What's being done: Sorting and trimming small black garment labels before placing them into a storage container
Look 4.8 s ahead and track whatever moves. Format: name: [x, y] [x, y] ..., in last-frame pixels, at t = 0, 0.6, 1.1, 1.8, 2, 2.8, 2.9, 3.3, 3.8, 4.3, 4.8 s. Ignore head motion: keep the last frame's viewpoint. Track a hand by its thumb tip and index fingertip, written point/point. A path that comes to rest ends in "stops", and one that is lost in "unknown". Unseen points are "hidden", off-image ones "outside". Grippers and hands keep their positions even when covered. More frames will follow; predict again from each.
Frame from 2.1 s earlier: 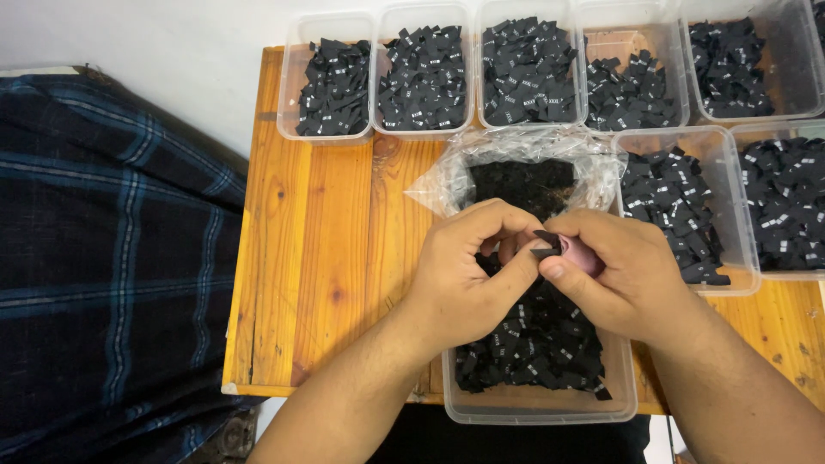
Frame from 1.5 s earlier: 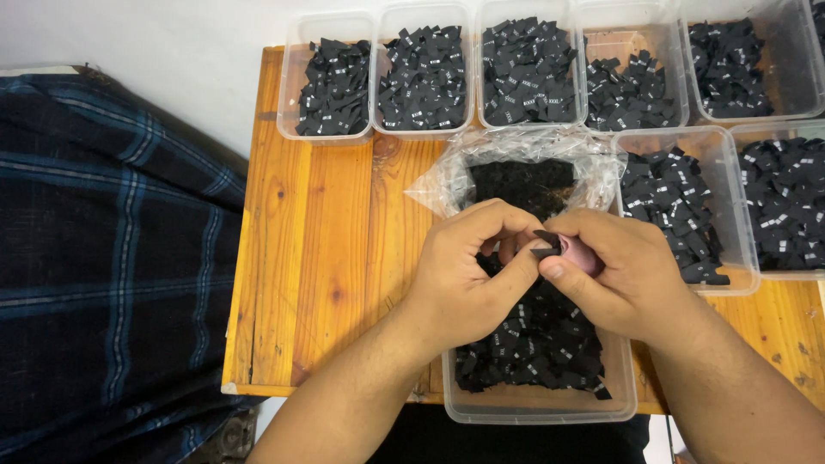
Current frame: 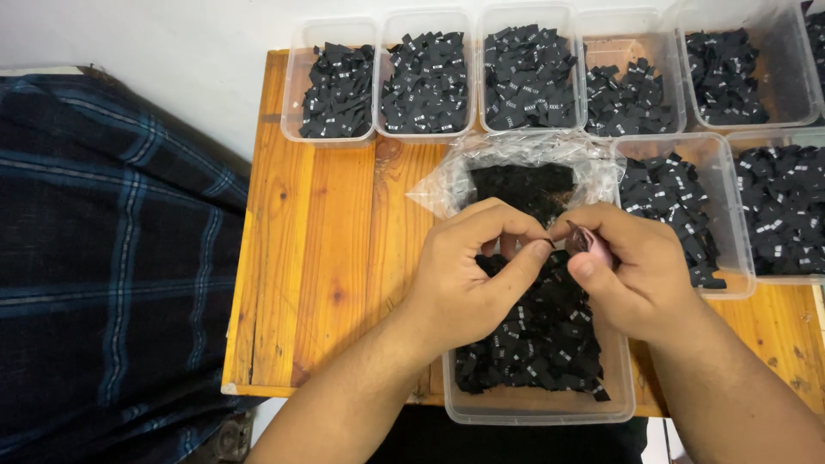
small black garment label: [550, 242] [555, 243] [558, 244] [567, 245] [570, 242] [575, 242] [576, 241] [570, 246] stops
pink thread snips: [592, 245] [613, 246] [618, 251] [625, 253] [632, 252] [639, 251] [641, 251] [625, 257] [633, 252] [640, 250] [640, 248]
right hand: [580, 253]/[558, 233] [568, 239]/[565, 243] [567, 244]/[568, 242] [572, 247]/[577, 243] [579, 244]/[589, 240] [586, 242]/[592, 237] [588, 241]/[593, 239] [574, 249]/[582, 246] [582, 242]/[591, 239] [589, 239]/[593, 238] [589, 236]/[593, 238]

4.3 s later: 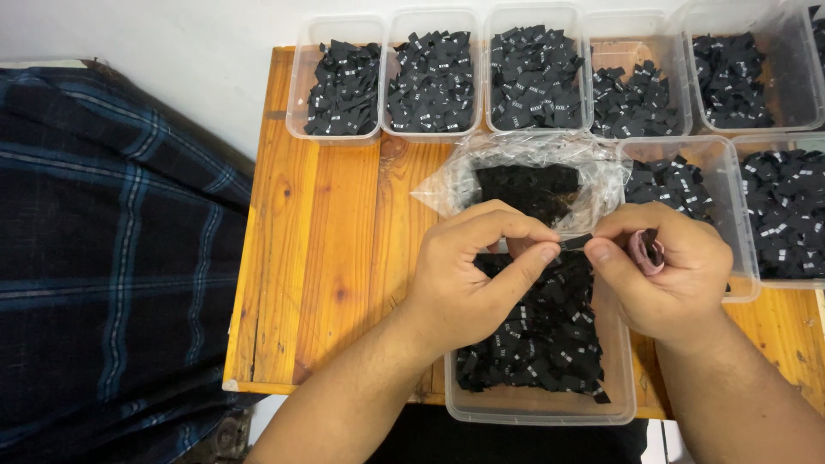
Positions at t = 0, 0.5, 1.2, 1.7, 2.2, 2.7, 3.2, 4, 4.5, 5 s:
pink thread snips: [646, 251] [646, 250] [624, 256] [619, 256] [613, 255] [611, 256] [611, 256] [608, 253] [627, 247] [634, 245]
left hand: [552, 248]/[557, 246] [551, 246]/[556, 245] [553, 251]/[560, 250] [556, 249]/[560, 249] [556, 249]/[561, 246] [557, 251]/[560, 245] [556, 252]/[561, 246] [556, 250]/[561, 244] [551, 242]/[553, 239] [539, 233]/[547, 225]
right hand: [595, 240]/[599, 240] [595, 237]/[599, 239] [576, 241]/[580, 243] [575, 244]/[574, 249] [573, 245]/[571, 248] [574, 244]/[570, 247] [574, 245]/[570, 248] [573, 242]/[569, 247] [587, 234]/[586, 240] [592, 236]/[584, 230]

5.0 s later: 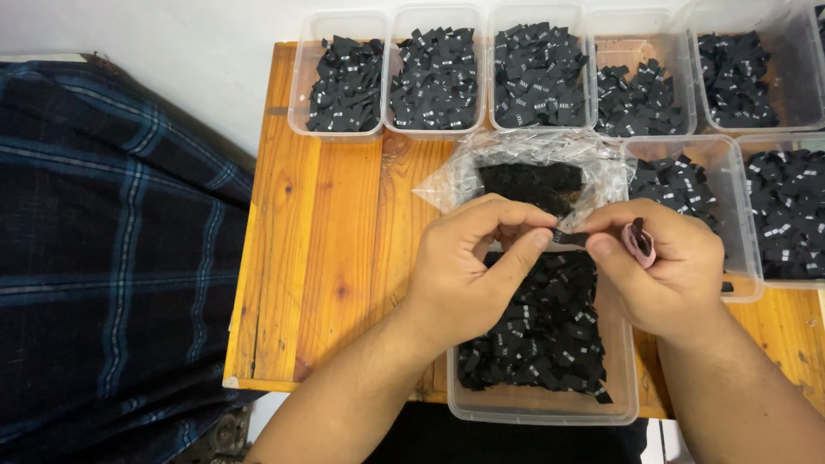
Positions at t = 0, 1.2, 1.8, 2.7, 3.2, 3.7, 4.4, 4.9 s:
small black garment label: [569, 237] [556, 240] [565, 245] [565, 240] [565, 238] [573, 242] [567, 256] [573, 254]
pink thread snips: [638, 244] [622, 250] [630, 251] [640, 249] stops
left hand: [544, 232]/[551, 223] [546, 245]/[545, 203] [554, 244]/[560, 241] [540, 234]/[543, 229] [541, 236]/[544, 229] [542, 240]/[543, 207] [567, 261]/[566, 246] [582, 268]/[568, 241]
right hand: [595, 235]/[588, 229] [569, 244]/[575, 243] [576, 249]/[578, 247] [583, 245]/[588, 249] [586, 243]/[589, 240] [584, 250]/[591, 249] [581, 253]/[584, 256] [592, 253]/[589, 254]

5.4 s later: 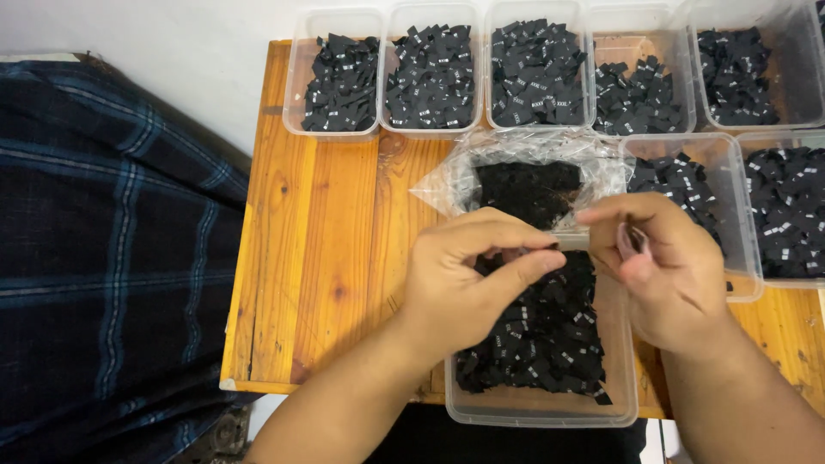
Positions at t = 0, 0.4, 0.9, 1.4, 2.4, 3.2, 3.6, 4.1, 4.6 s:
pink thread snips: [632, 245] [602, 257] [599, 263] [598, 263] [602, 261] stops
left hand: [561, 259]/[555, 247] [539, 251]/[538, 236] [545, 247]/[545, 233] [545, 249]/[544, 236] [543, 242]/[539, 232] stops
right hand: [632, 259]/[584, 220] [577, 262]/[568, 220] [572, 266]/[560, 229] [571, 265]/[559, 231] [573, 259]/[560, 229] [571, 253]/[554, 226] stops

